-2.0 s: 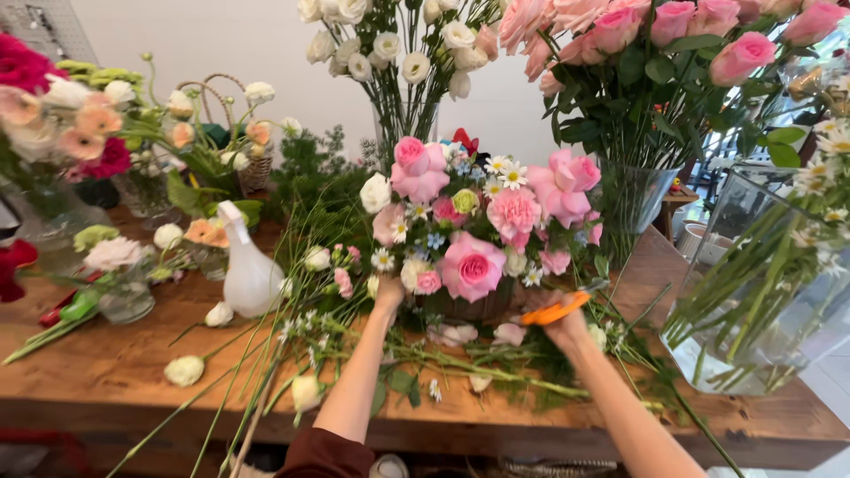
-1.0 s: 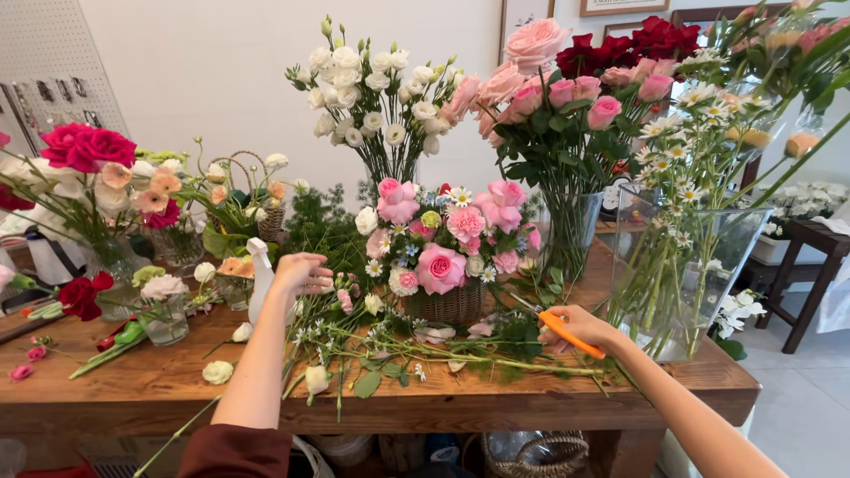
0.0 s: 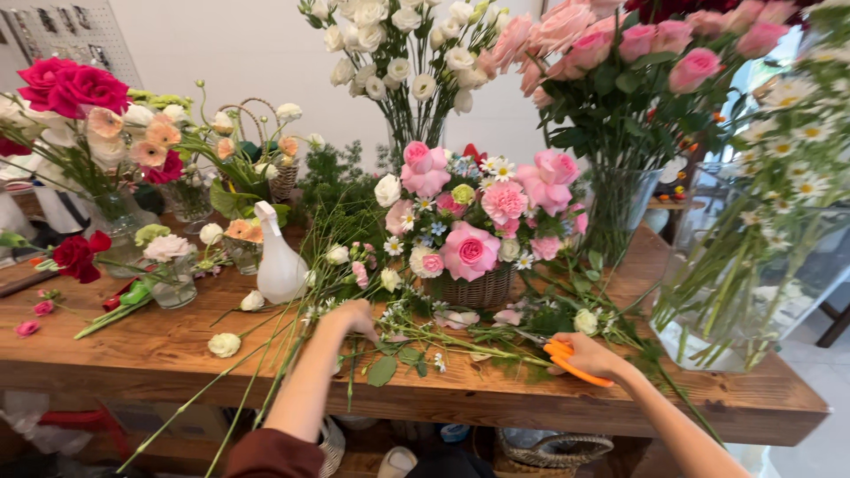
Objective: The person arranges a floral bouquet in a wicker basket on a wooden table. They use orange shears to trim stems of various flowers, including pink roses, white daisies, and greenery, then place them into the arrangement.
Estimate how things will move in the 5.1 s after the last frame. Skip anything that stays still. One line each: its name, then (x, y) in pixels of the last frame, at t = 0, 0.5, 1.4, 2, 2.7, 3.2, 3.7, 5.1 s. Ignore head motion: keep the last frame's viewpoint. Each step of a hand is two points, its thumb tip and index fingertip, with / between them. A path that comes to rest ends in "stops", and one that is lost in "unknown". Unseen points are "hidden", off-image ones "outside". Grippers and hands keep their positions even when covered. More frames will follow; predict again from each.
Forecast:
orange-handled shears: (568, 360) (568, 361) (586, 339) (543, 287) (531, 286) (604, 311) (621, 345) (590, 348)
left hand: (388, 351)/(375, 336) (382, 354)/(387, 325) (413, 320)/(409, 319) (437, 277)/(429, 260) (426, 280)/(425, 268) (438, 380)/(434, 336) (434, 381)/(434, 331) (354, 285)/(353, 277)
right hand: (533, 375)/(534, 355) (547, 376)/(545, 353) (555, 350)/(556, 329) (526, 278)/(539, 277) (518, 276)/(527, 278) (586, 291)/(584, 295) (594, 352)/(592, 339) (574, 360)/(573, 334)

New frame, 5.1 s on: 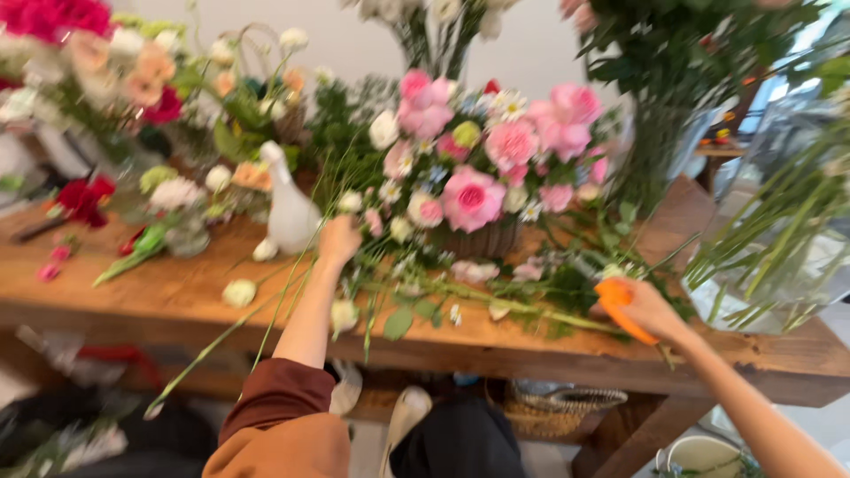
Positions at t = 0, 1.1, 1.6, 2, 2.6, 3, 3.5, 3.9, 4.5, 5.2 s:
orange-handled shears: (616, 303) (579, 300) (586, 302) stops
pink carnation stem: hidden (253, 62) (568, 200) (670, 201) (688, 104) (616, 58) (565, 43) (550, 38) (536, 45) (531, 55)
left hand: (367, 231)/(366, 223) (303, 98)/(302, 78) (576, 234)/(589, 227) (546, 278)/(552, 261) (410, 269)/(417, 264) (400, 278)/(409, 274) (401, 280)/(410, 278) (401, 281)/(409, 277) stops
right hand: (598, 315)/(598, 287) (570, 314)/(567, 282) (555, 287)/(549, 272) (592, 246)/(592, 239) (602, 154)/(605, 147) (572, 147)/(574, 145) (562, 134)/(554, 96) (562, 135)/(574, 106) (570, 128)/(586, 113) (568, 134)/(590, 120)

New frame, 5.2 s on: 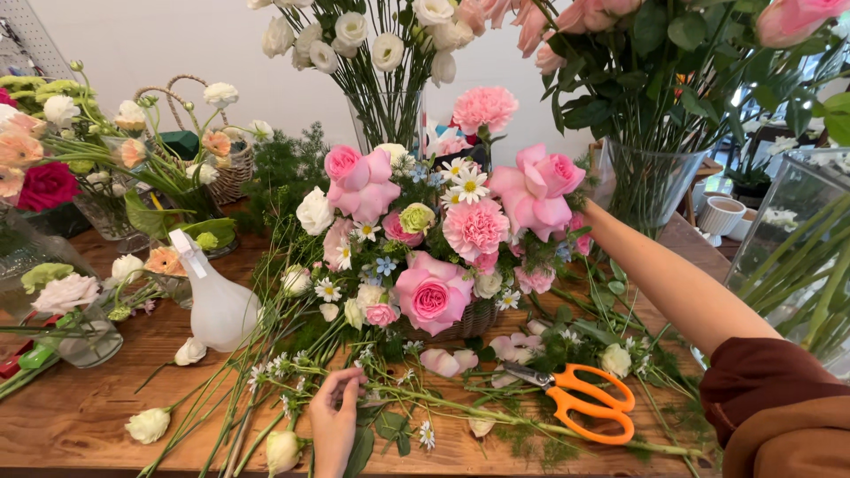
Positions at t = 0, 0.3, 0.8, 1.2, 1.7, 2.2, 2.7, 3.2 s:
pink carnation stem: (485, 110) (501, 108) (518, 112) (509, 104) (539, 47) (550, 187) (558, 306) hidden
left hand: (356, 388)/(366, 377) (355, 386)/(366, 378) (355, 386)/(367, 377) (356, 386)/(366, 378) (356, 372)/(365, 369) (331, 358)/(336, 342) (315, 77)/(326, 55) (479, 25)/(489, 15)
right hand: (540, 202)/(564, 183) (538, 205)/(539, 178) (560, 201)/(575, 183) (549, 194)/(546, 219) (532, 155)/(538, 167) (613, 324)/(616, 329) (601, 232)/(601, 241) (553, 88)/(551, 59)

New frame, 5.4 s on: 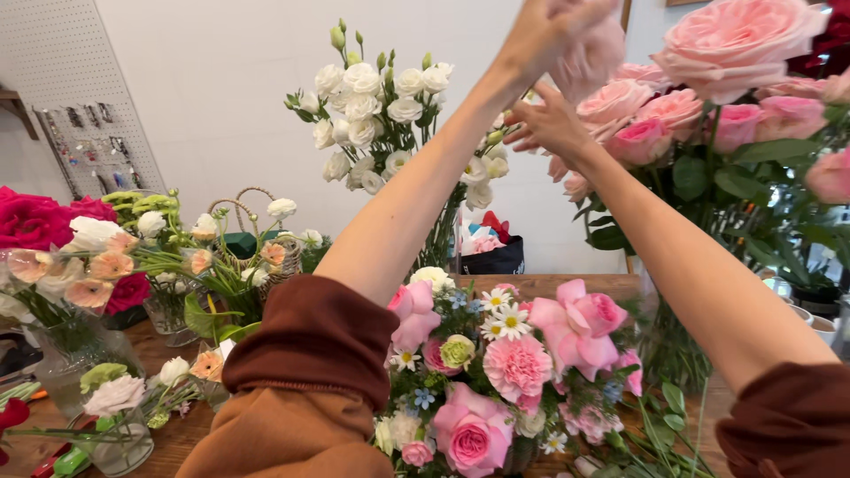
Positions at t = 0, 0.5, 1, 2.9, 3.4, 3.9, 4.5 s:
pale pink long-stemmed rose: (587, 56) (625, 35) (597, 73) hidden hidden outside outside
left hand: (624, 8)/(606, 11) (510, 37)/(507, 37) (480, 218)/(481, 218) (448, 215)/(462, 204) (482, 148)/(472, 144) (128, 345)/(181, 262) outside
right hand: (502, 98)/(510, 93) (521, 86)/(505, 96) (518, 89)/(525, 113) unknown

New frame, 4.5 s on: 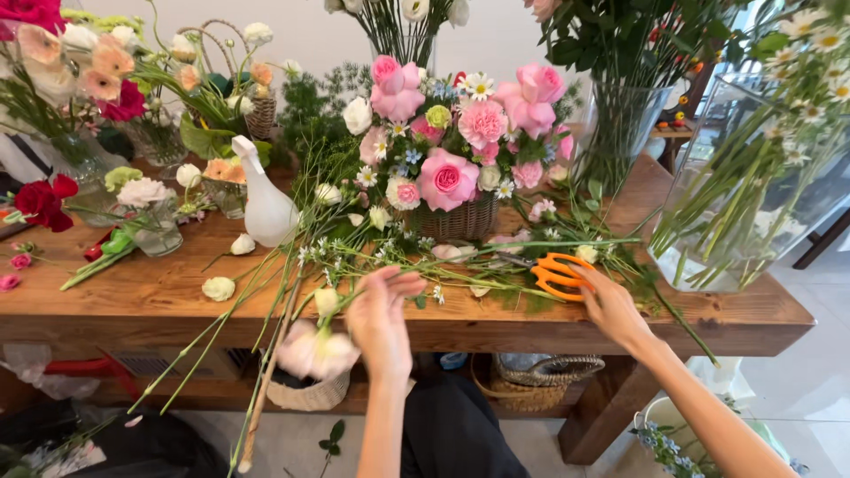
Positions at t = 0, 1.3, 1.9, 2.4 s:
orange-handled shears: (555, 275) (528, 282) (536, 271) (556, 276)
pale pink long-stemmed rose: (316, 351) (348, 292) (337, 282) (324, 242)
left hand: (372, 280)/(401, 273) (401, 245)/(421, 245) (395, 239)/(414, 243) (381, 221)/(404, 232)
right hand: (580, 291)/(565, 266) (514, 253)/(501, 274) (509, 249)/(513, 275) (531, 286)/(525, 276)

